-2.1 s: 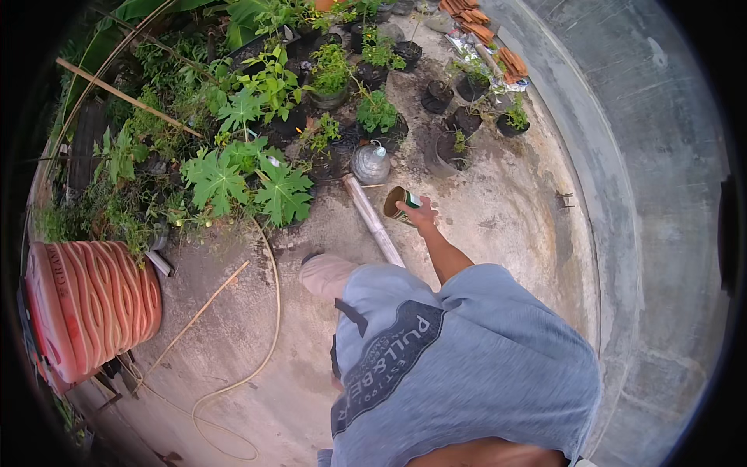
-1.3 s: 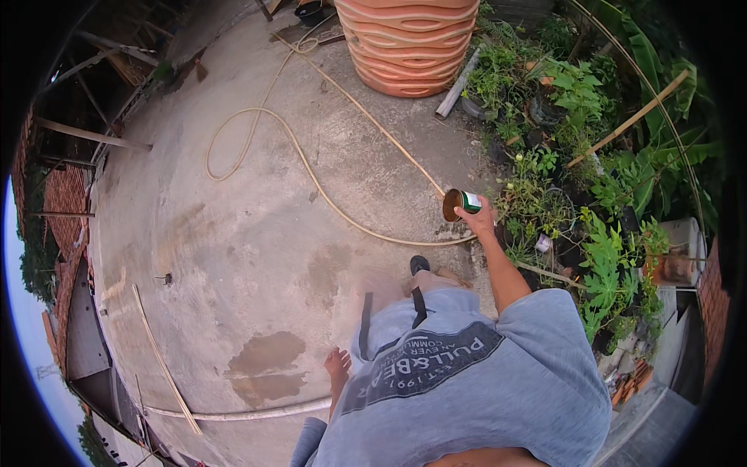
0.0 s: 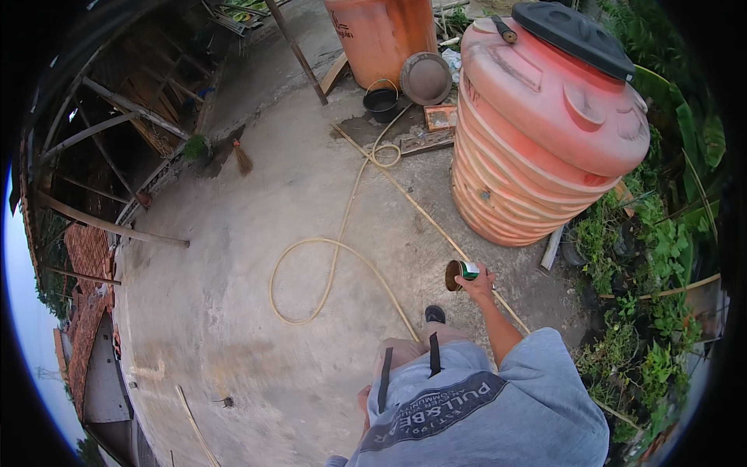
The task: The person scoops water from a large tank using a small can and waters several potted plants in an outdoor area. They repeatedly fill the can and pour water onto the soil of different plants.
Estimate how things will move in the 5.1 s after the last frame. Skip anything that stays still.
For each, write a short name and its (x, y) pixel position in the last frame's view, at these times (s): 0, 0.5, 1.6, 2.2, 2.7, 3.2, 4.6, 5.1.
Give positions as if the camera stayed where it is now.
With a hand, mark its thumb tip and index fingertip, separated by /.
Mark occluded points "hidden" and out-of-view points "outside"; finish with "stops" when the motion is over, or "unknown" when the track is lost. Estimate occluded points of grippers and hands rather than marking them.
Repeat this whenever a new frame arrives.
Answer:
green tin can: (461, 276) (450, 233) (359, 103) (378, 91) (382, 106) (379, 101) (379, 101) hidden
round grey tank lid: (425, 78) (425, 78) (425, 78) (425, 78) (425, 78) (425, 79) outside outside
left hand: (371, 387)/(375, 394) (326, 288)/(336, 295) (288, 134)/(296, 142) (283, 105)/(286, 110) (302, 112)/(303, 120) (394, 62)/(391, 62) outside outside
right hand: (457, 282)/(479, 266) (443, 230)/(468, 223) (353, 88)/(368, 98) (370, 80)/(386, 88) (378, 95)/(391, 103) (414, 80)/(412, 85) outside outside

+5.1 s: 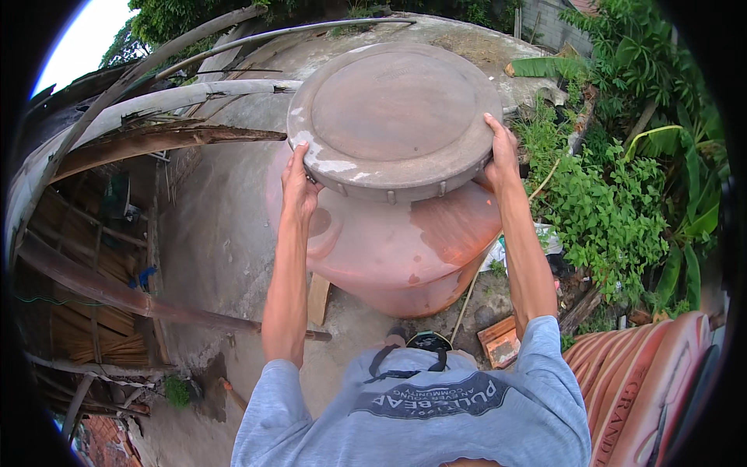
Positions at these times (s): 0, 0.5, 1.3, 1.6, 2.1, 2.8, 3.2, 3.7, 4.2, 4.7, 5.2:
round grey tank lid: (394, 117) (379, 118) (379, 123) (375, 125) (384, 124) (378, 126) (377, 125) (382, 126) (377, 125) stops
left hand: (304, 144)/(312, 145) (300, 142)/(309, 160) (298, 137)/(304, 144) (300, 145)/(301, 149) (331, 157)/(307, 171) (314, 148)/(296, 149) (324, 154)/(300, 163) (326, 156)/(303, 166) (294, 136)/(289, 141) (313, 148)/(294, 150) (293, 136)/(285, 137)
right hand: (490, 118)/(485, 119) (454, 100)/(453, 105) (453, 114)/(452, 118) (452, 105)/(448, 110) (456, 91)/(456, 92) (451, 103)/(462, 98) (451, 96)/(459, 97) (456, 100)/(464, 99) (452, 124)/(470, 128) (454, 108)/(467, 110) (450, 131)/(469, 133)

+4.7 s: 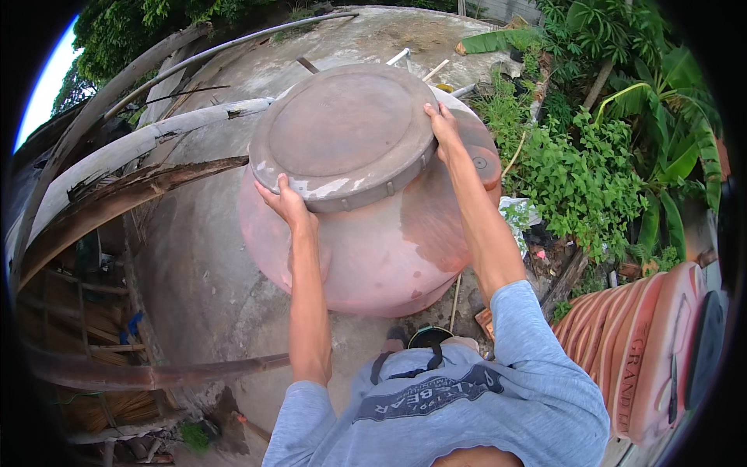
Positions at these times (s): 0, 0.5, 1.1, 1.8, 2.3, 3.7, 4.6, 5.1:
green tin can: hidden hidden (429, 350) (429, 350) (430, 350) (333, 431) (283, 376) (268, 373)
black bucket with yellow handle: (430, 337) (430, 337) (430, 337) (427, 354) (415, 371) (325, 455) (254, 400) (229, 380)
left hand: (282, 174)/(261, 179) (257, 164)/(248, 164) (408, 433)/(408, 435) (444, 445)/(440, 444) (445, 457)/(446, 455) outside/(425, 461) outside (240, 444)/(252, 444)
right hand: (427, 105)/(438, 104) (429, 133)/(447, 132) (530, 371)/(530, 373) (444, 325)/(444, 318) (433, 360)/(442, 355) (320, 433)/(331, 431) (282, 371)/(286, 376) (267, 364)/(272, 375)

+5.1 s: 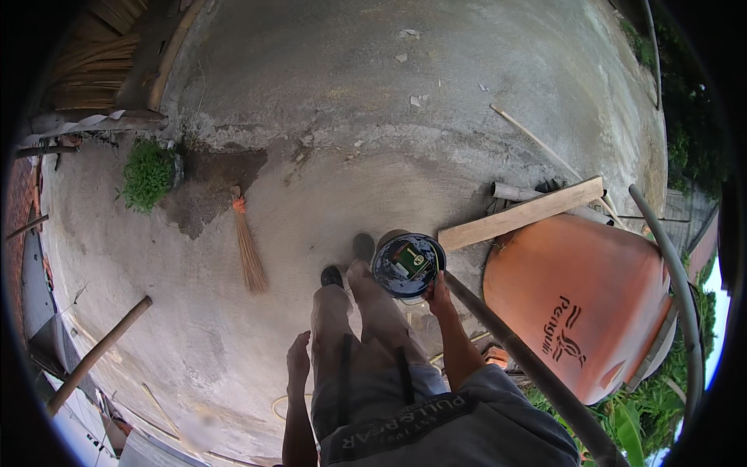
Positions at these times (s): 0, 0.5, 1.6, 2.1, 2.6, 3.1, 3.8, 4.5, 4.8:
green tin can: (410, 262) (449, 227) (541, 140) (565, 123) (572, 105) (597, 120) (630, 141) (645, 155) (650, 156)
black bucket with yellow handle: (407, 264) (442, 231) (538, 144) (563, 125) (573, 106) (598, 121) (630, 141) (646, 155) (650, 157)
left hand: (300, 336)/(308, 334) (291, 278)/(292, 280) (521, 12)/(506, 18) outside (594, 27)/(586, 27) (623, 65)/(616, 64) (645, 78)/(643, 77) (647, 84)/(647, 80) (648, 91)/(647, 87)
right hand: (441, 271)/(432, 286) (470, 249)/(455, 256) (542, 162)/(539, 161) (563, 137)/(562, 133) (574, 123)/(574, 108) (601, 129)/(596, 116) (631, 154)/(631, 144) (648, 164)/(646, 156) (652, 166)/(650, 158)

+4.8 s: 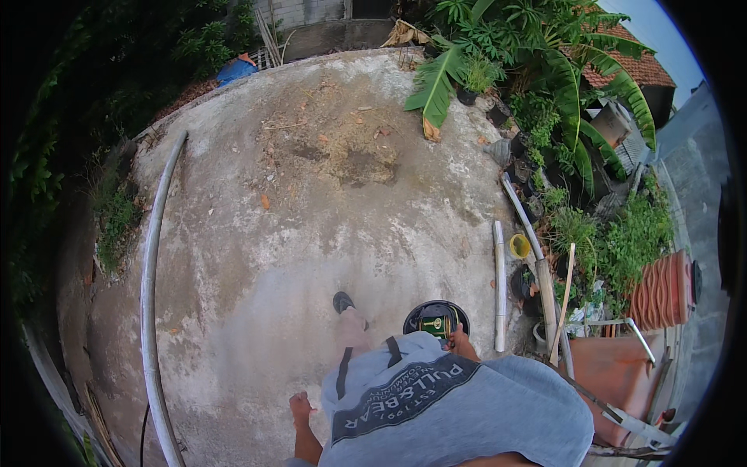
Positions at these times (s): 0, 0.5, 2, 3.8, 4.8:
green tin can: (435, 327) (395, 295) hidden (155, 132) (157, 146)
black bucket with yellow handle: (437, 325) (394, 290) (291, 167) (160, 133) (164, 148)
left hand: (303, 391)/(304, 402) (211, 297)/(217, 310) (169, 245)/(173, 248) (158, 145)/(164, 146) (172, 110)/(172, 119)
right hand: (460, 323)/(449, 335) (419, 287)/(405, 296) (303, 157)/(300, 162) (154, 129)/(161, 128) (159, 141)/(162, 143)

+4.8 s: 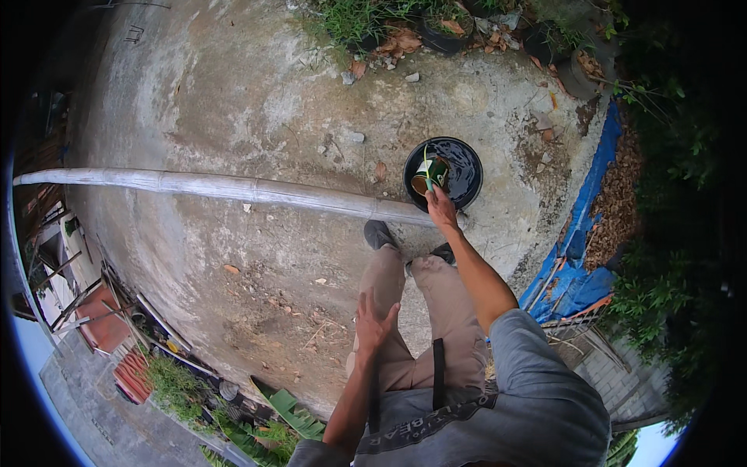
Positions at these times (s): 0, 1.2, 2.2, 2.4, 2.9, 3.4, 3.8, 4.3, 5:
green tin can: (428, 176) (451, 168) (460, 147) (431, 135) (475, 140) (618, 255) (581, 312) (623, 188) (634, 152)
left hand: (393, 308)/(367, 289) (401, 301)/(372, 295) (370, 296)/(366, 286) (326, 313)/(329, 307) (366, 354)/(371, 352) (310, 308)/(312, 301) (285, 274)/(285, 269) (476, 238)/(455, 228) (473, 237)/(459, 233)
right hand: (429, 191)/(430, 189) (447, 178)/(454, 151) (477, 158)/(473, 147) (456, 144)/(452, 130) (516, 153)/(497, 146) (627, 276)/(610, 261) (593, 318)/(579, 309) (633, 189)/(623, 206) (649, 151)/(634, 158)

